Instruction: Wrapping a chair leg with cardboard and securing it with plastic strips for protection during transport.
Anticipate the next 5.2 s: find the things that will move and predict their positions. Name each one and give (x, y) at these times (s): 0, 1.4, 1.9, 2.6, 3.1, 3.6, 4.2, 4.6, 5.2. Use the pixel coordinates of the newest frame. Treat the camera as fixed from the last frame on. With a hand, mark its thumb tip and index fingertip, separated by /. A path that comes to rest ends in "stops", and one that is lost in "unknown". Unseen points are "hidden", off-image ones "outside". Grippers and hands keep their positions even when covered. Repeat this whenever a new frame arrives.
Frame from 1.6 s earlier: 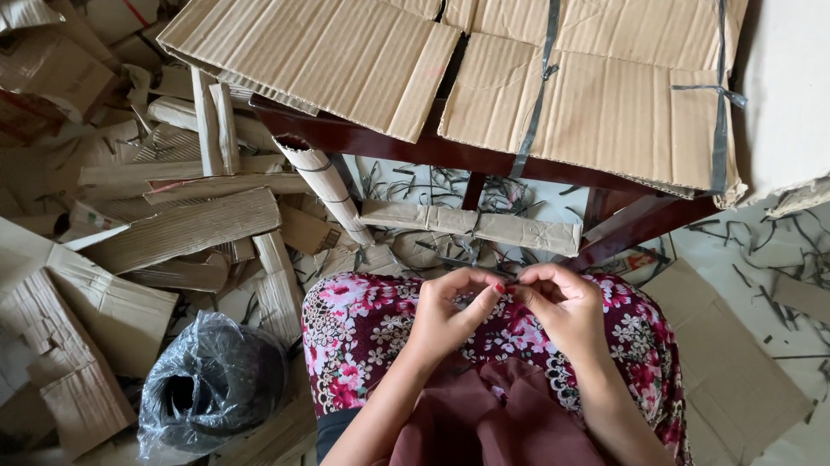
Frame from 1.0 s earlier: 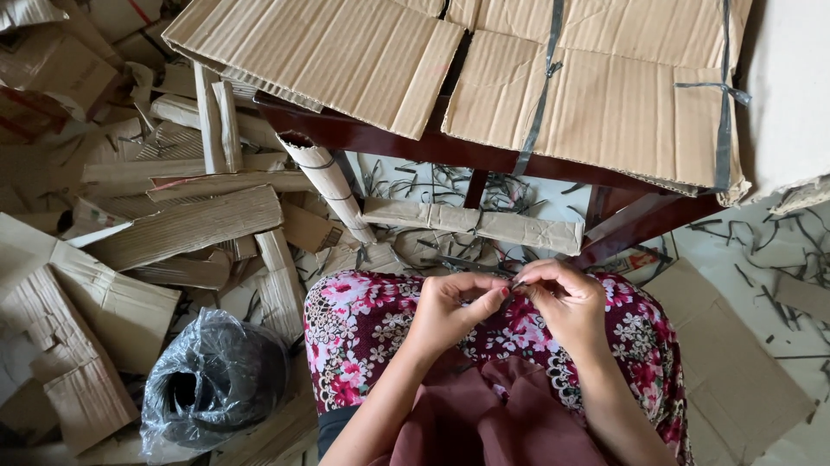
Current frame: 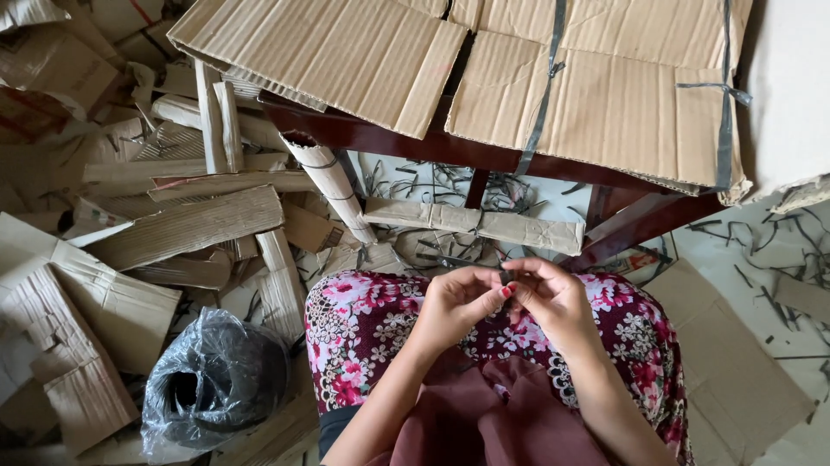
left hand: (505, 295)/(502, 285) (499, 285)/(495, 267) (497, 285)/(496, 268) (496, 279)/(491, 265) (497, 280)/(495, 271) (499, 282)/(495, 274) (495, 283)/(493, 276) stops
right hand: (511, 283)/(505, 263) (505, 276)/(503, 279) (501, 276)/(500, 280) (507, 278)/(504, 276) (507, 280)/(507, 273) (510, 280)/(507, 273) (512, 279)/(510, 270) (507, 278)/(505, 272) (506, 282)/(504, 278)

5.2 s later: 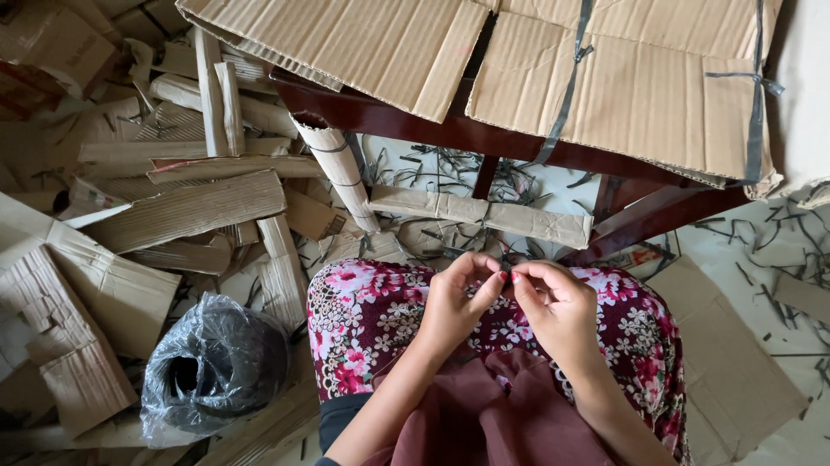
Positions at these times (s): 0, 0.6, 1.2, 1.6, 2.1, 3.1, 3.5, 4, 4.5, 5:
black plastic strip: (508, 271) (510, 265) (511, 267) (513, 269) (511, 268) (501, 263) (497, 292) (550, 266) (558, 278) (517, 279)
left hand: (504, 276)/(499, 270) (495, 266)/(494, 263) (510, 281)/(502, 268) (502, 272)/(502, 267) (511, 278)/(507, 267) (472, 254)/(479, 252) (451, 251)/(450, 242) (410, 251)/(415, 269) (430, 287)/(421, 263) (506, 269)/(508, 260)
right hand: (517, 275)/(516, 272) (531, 269)/(526, 265) (518, 277)/(516, 274) (523, 274)/(520, 273) (522, 273)/(520, 266) (536, 256)/(530, 258) (518, 298)/(514, 294) (560, 248)/(561, 270) (552, 290)/(551, 271) (530, 283)/(516, 274)

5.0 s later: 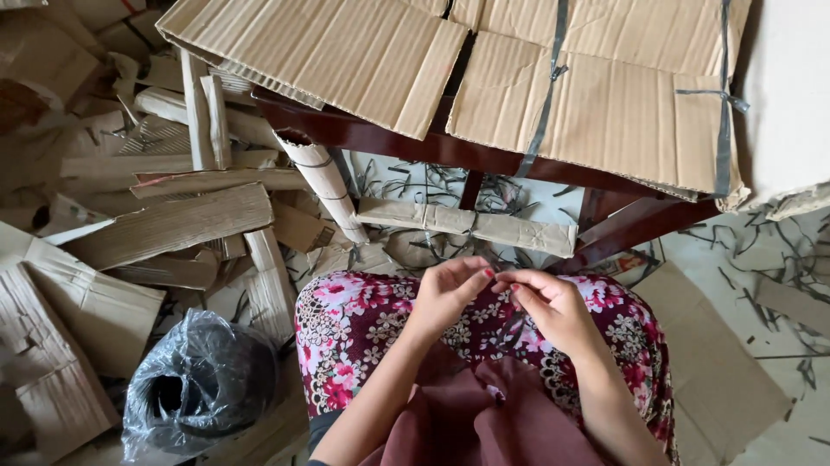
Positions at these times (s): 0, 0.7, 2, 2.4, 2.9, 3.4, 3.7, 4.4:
black plastic strip: (501, 285) (503, 292) hidden (497, 279) (531, 244) (516, 266) (516, 271) (524, 278)
left hand: (490, 276)/(492, 267) (492, 275)/(481, 258) (405, 266)/(394, 273) (466, 279)/(460, 266) (527, 271)/(529, 278) (519, 290)/(513, 282) (526, 284)/(508, 259) (531, 287)/(524, 286)
right hand: (514, 289)/(500, 280) (498, 282)/(499, 275) (604, 344)/(601, 342) (550, 277)/(549, 271) (529, 235)/(540, 221) (510, 255)/(519, 228) (513, 259)/(521, 238) (531, 261)/(517, 253)

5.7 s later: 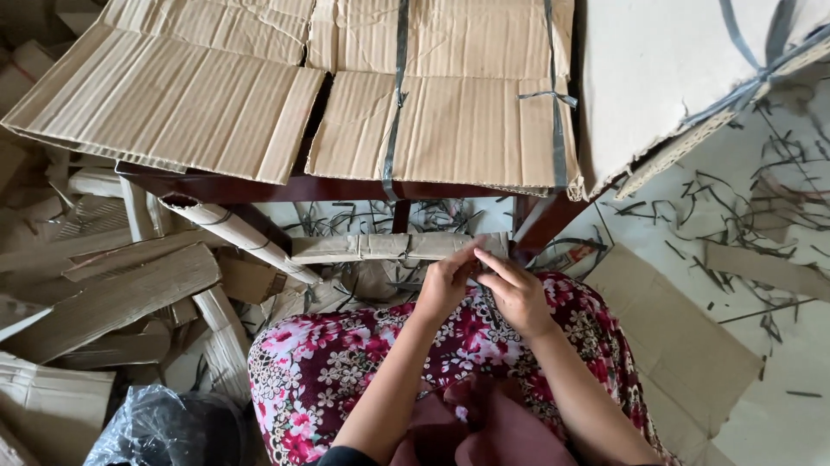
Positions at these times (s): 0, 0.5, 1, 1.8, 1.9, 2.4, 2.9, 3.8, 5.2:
black plastic strip: (476, 264) (467, 255) (472, 256) (468, 264) (469, 258) (467, 251) (468, 260) (461, 246) (467, 251)
left hand: (470, 265)/(484, 241) (461, 279)/(426, 225) (460, 276)/(451, 232) (460, 293)/(462, 295) (462, 298)/(464, 300) (454, 263)/(455, 247) (462, 243)/(464, 235) (462, 250)/(459, 250) (454, 242)/(447, 230)
right hand: (488, 270)/(480, 277) (472, 261)/(473, 253) (482, 274)/(478, 273) (478, 241)/(469, 238) (475, 233)/(468, 233) (464, 223)/(459, 224) (482, 273)/(472, 270) (467, 248)/(466, 249) (488, 271)/(476, 270)

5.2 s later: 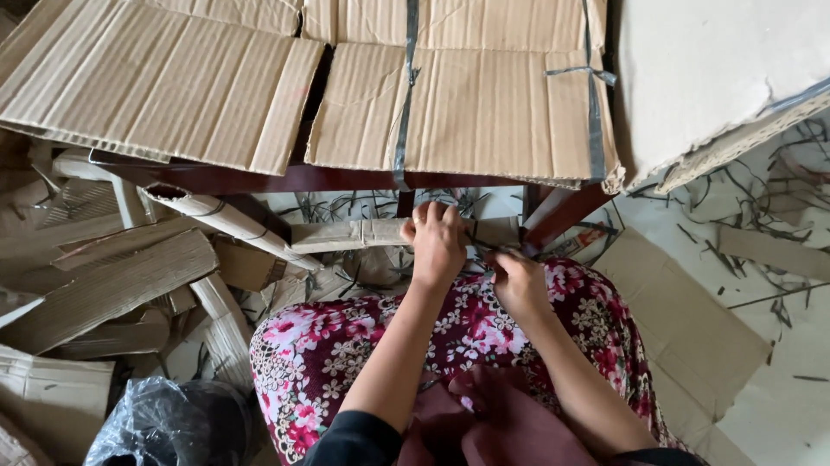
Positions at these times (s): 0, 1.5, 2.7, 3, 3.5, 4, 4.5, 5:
black plastic strip: (477, 242) (473, 231) (479, 236) (474, 234) (476, 235) (493, 228) (486, 232) (478, 237)
black-handled scissors: hidden (480, 295) (489, 316) (487, 305) (492, 305) (495, 300) (516, 299) (464, 324)
left hand: (463, 232)/(456, 220) (456, 310)/(460, 286) (470, 238)/(471, 236) (471, 237)/(469, 241) (471, 238)/(469, 240) (472, 238)/(470, 239) (501, 255)/(507, 216) (477, 333)/(465, 315)
right hand: (497, 262)/(485, 261) (502, 323)/(511, 299) (483, 343)/(489, 347) (480, 319)/(492, 319) (474, 315)/(488, 327) (479, 306)/(495, 328) (512, 330)/(507, 322) (484, 349)/(496, 349)

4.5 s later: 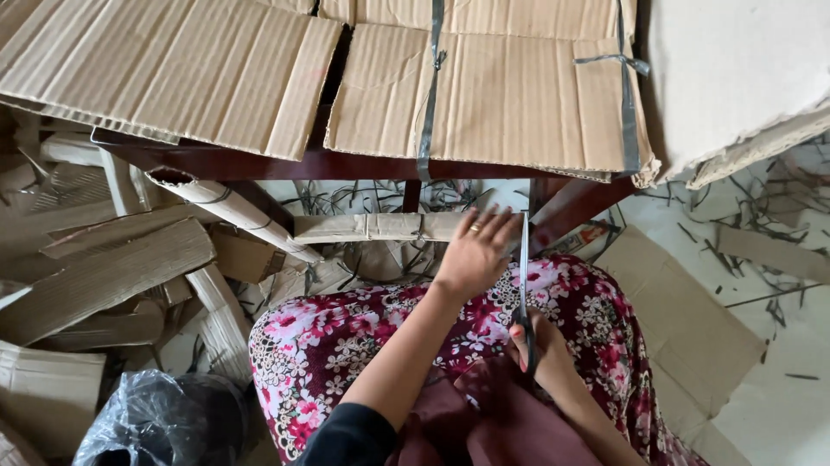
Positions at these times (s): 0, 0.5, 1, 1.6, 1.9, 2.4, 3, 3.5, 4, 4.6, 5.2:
black-handled scissors: (524, 298) (470, 322) (469, 272) (470, 267) (470, 267) (470, 267) hidden hidden hidden hidden hidden
black plastic strip: hidden hidden hidden (380, 283) (397, 291) (405, 295) (354, 263) (355, 253) (349, 259) (340, 252) (341, 261)
left hand: (508, 253)/(515, 214) (478, 331)/(466, 312) (477, 334)/(454, 350) (463, 354)/(453, 350) (460, 356)/(448, 353) (394, 295)/(404, 289) (355, 278)/(360, 279) (369, 272)/(366, 271) (367, 265)/(361, 257) (364, 271)/(366, 262) (369, 275)/(371, 273)
right hand: (517, 329)/(511, 320) (487, 348)/(499, 347) (470, 291)/(484, 295) (391, 295)/(391, 281) (401, 300)/(403, 297) (408, 316)/(404, 312) (341, 252)/(353, 257) (334, 227)/(334, 225) (337, 251)/(338, 218) (335, 260)/(328, 238) (337, 247)/(314, 221)

